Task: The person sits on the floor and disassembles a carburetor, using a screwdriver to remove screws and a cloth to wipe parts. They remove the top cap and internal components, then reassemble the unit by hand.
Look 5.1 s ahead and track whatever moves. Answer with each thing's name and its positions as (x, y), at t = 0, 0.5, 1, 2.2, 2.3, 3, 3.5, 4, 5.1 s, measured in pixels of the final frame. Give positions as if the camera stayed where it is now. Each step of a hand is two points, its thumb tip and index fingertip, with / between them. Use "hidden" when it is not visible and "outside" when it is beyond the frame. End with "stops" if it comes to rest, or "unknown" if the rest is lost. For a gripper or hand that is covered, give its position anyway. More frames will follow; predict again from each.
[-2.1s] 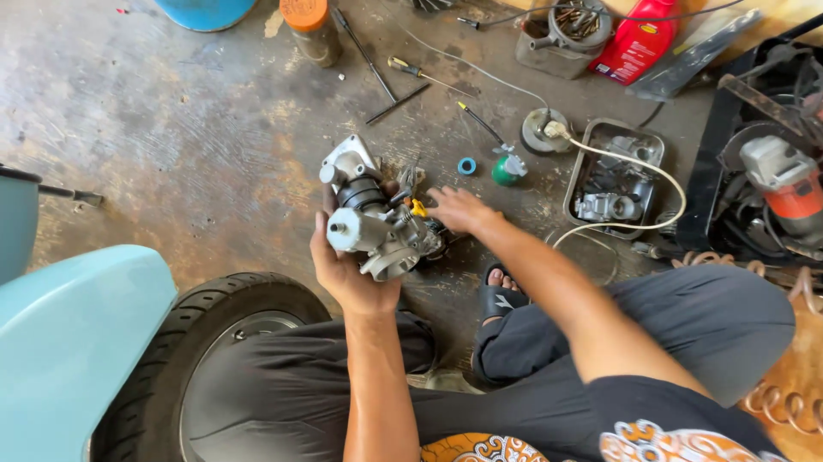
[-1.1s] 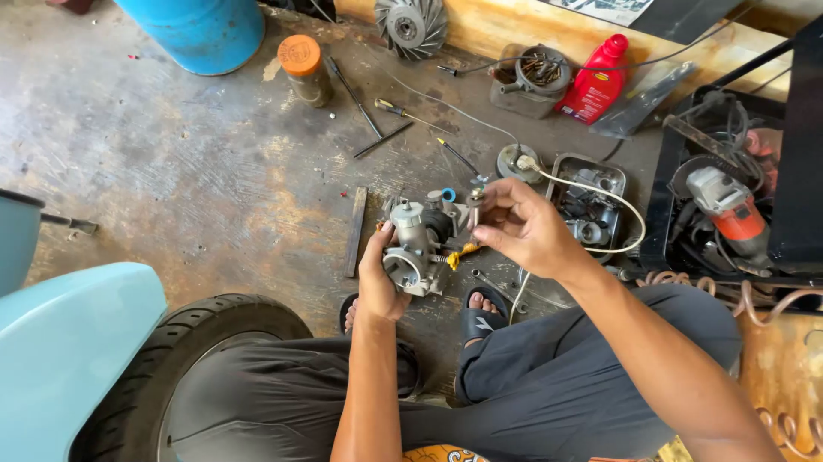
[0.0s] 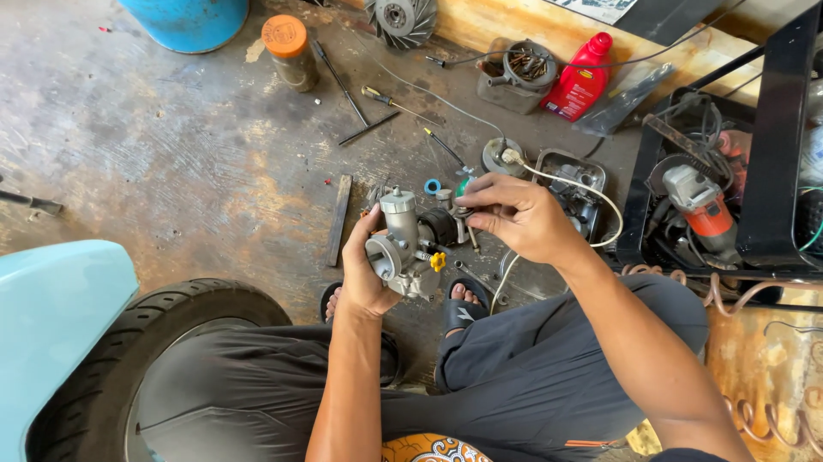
right hand: (468, 220)/(460, 202) (471, 215)/(462, 200) (468, 214)/(460, 200) (475, 207)/(466, 196) (474, 207)/(466, 197) (469, 200)/(462, 189) stops

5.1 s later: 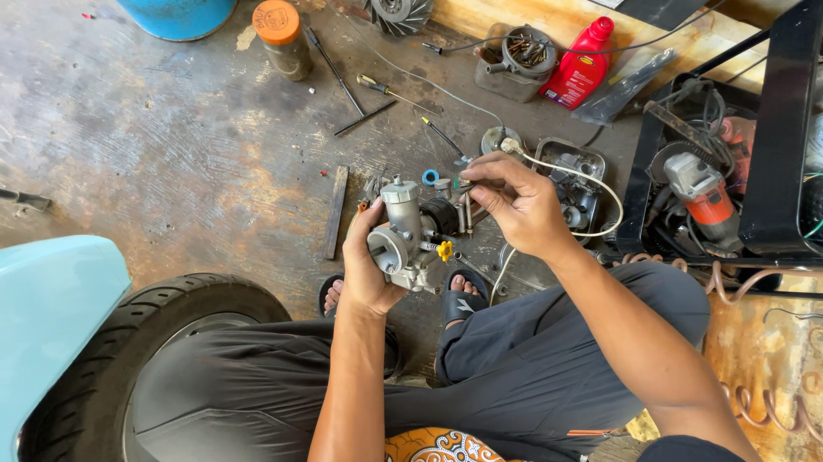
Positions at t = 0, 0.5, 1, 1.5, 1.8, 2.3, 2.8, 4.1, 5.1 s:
silver carburetor with intake manifold: (410, 237) (412, 237) (424, 238) (423, 242) (419, 223) (371, 206) (376, 204) (476, 226) (445, 252)
long metal bolts with washers: (465, 208) (466, 206) (480, 206) (529, 183) (513, 164) (449, 171) hidden hidden (470, 209)
round silver carburetor top cap: (399, 191) (404, 192) (413, 237) (385, 277) (399, 236) (353, 165) (365, 166) (507, 178) hidden
left hand: (366, 189)/(414, 212) (372, 197)/(419, 215) (399, 246)/(433, 188) (386, 256)/(421, 184) (393, 232)/(413, 167) (344, 196)/(341, 179) (352, 189)/(353, 179) (456, 194)/(474, 180) (431, 232)/(431, 241)
right hand: (470, 189)/(463, 178) (474, 189)/(467, 177) (494, 191)/(486, 179) (549, 162)/(542, 143) (528, 149)/(523, 130) (444, 183)/(445, 170) (432, 226)/(424, 200) (494, 183)/(499, 180) (485, 225)/(481, 241)

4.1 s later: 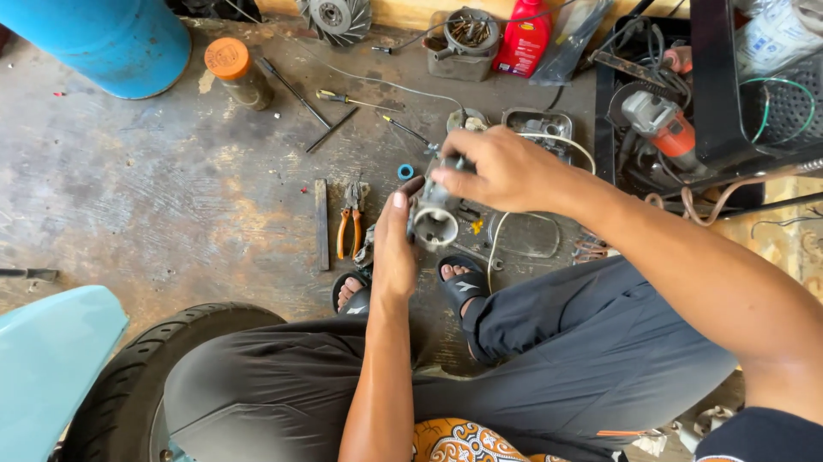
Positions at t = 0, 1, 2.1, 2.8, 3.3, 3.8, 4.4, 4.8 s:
silver carburetor with intake manifold: (437, 218) (422, 250) (423, 234) stops
round silver carburetor top cap: (454, 167) hidden (447, 204) stops
left hand: (407, 191)/(428, 175) (404, 235)/(408, 243) (403, 222)/(407, 221) (395, 221)/(407, 223) stops
right hand: (440, 174)/(450, 170) (448, 215)/(451, 232) (441, 211)/(440, 196) (448, 200)/(440, 188) (454, 190)/(465, 203) stops

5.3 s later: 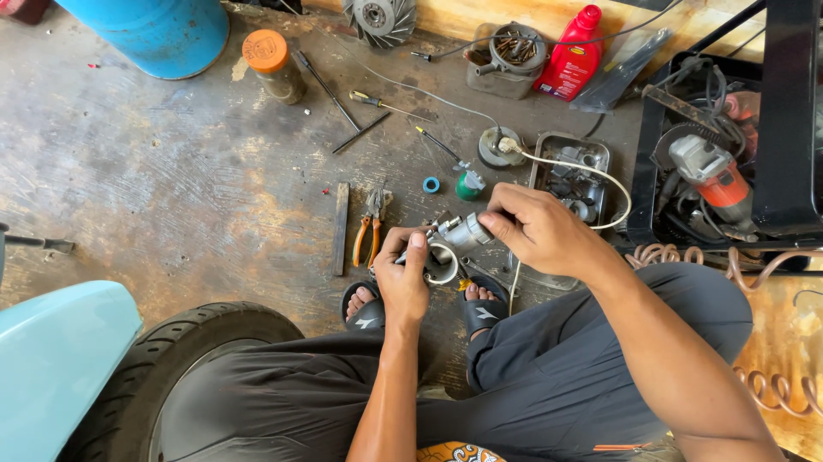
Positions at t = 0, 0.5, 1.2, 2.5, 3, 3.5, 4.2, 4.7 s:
silver carburetor with intake manifold: (446, 249) (446, 250) (447, 250) (444, 250) (448, 251) (438, 253) (423, 277) (418, 261)
round silver carburetor top cap: (480, 227) (480, 228) (486, 229) (487, 225) (491, 230) (525, 221) (506, 281) (513, 258)
throttle slide coil spring: hidden hidden hidden hidden hidden (464, 253) (444, 303) (458, 264)
left hand: (422, 238)/(434, 240) (420, 239)/(434, 240) (423, 233)/(441, 242) (417, 230)/(438, 233) (421, 231)/(440, 235) (390, 253)/(429, 228) (358, 277)/(421, 243) (369, 250)/(410, 225)
right hand: (487, 217)/(495, 225) (491, 222)/(490, 223) (488, 254)/(474, 216) (482, 243)/(469, 210) (484, 251)/(470, 216) (515, 234)/(501, 224) (469, 311)/(452, 303) (475, 261)/(469, 261)

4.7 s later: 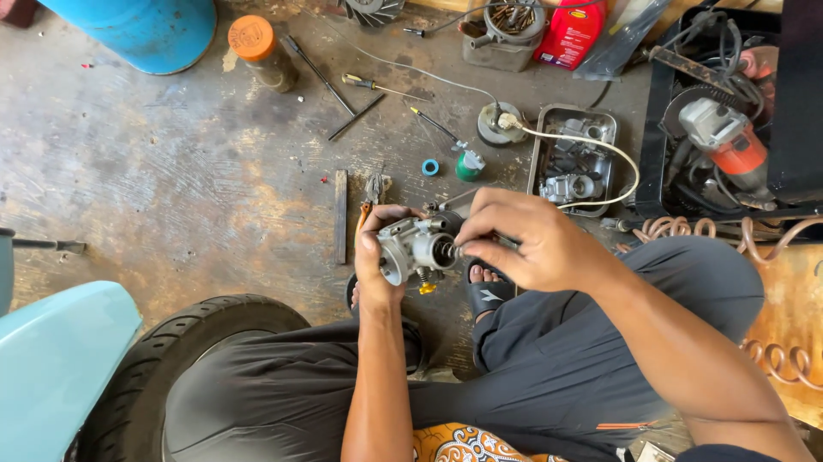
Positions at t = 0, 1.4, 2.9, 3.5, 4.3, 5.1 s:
silver carburetor with intake manifold: (414, 249) (347, 228) (282, 244) (287, 233) (331, 225) (383, 249)
round silver carburetor top cap: (507, 241) (450, 176) hidden hidden (382, 241) hidden
throttle slide coil spring: (450, 250) (424, 182) hidden hidden hidden hidden
dirty grey rag: (380, 246) (380, 246) (332, 136) (300, 190) stops
left hand: (363, 241)/(405, 213) (281, 240)/(311, 215) (226, 278)/(252, 245) (233, 263)/(261, 240) (273, 246)/(297, 223) (346, 230)/(372, 217)
right hand: (467, 246)/(462, 247) (434, 184)/(435, 183) (348, 136)/(342, 131) (329, 195)/(339, 184) (397, 154)/(417, 169) (408, 264)/(431, 254)

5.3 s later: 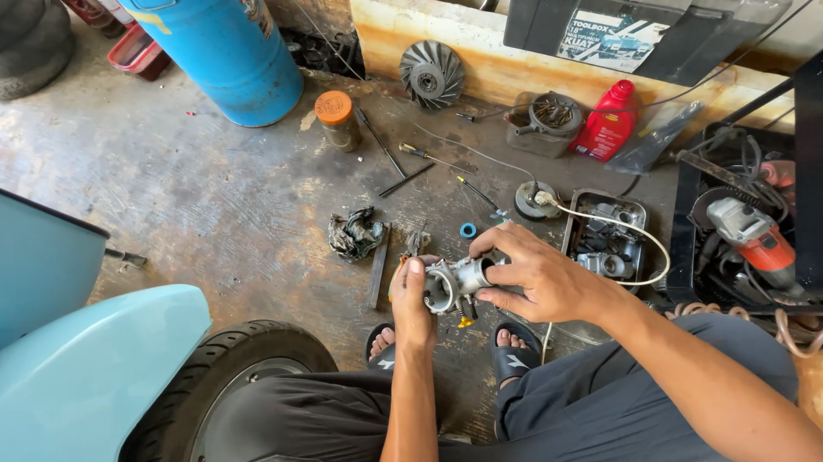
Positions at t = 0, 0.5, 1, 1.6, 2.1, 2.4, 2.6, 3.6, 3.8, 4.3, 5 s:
silver carburetor with intake manifold: (450, 282) (461, 285) (462, 286) (454, 290) (464, 288) (469, 283) (466, 287) (467, 282) (466, 283) (468, 282) (457, 290)
left hand: (418, 264)/(439, 262) (415, 263)/(443, 265) (415, 262)/(440, 262) (412, 265)/(440, 267) (412, 270)/(433, 270) (424, 269)/(435, 272) (421, 270)/(436, 270) (423, 271)/(431, 276) stops
right hand: (477, 293)/(500, 290) (493, 296)/(492, 286) (494, 294)/(483, 288) (490, 299)/(498, 286) (496, 289)/(498, 279) (500, 285)/(502, 276) (502, 289)/(508, 281) (494, 283)/(501, 276) (493, 288)/(503, 277) (498, 286)/(508, 276) (501, 287)/(506, 282)

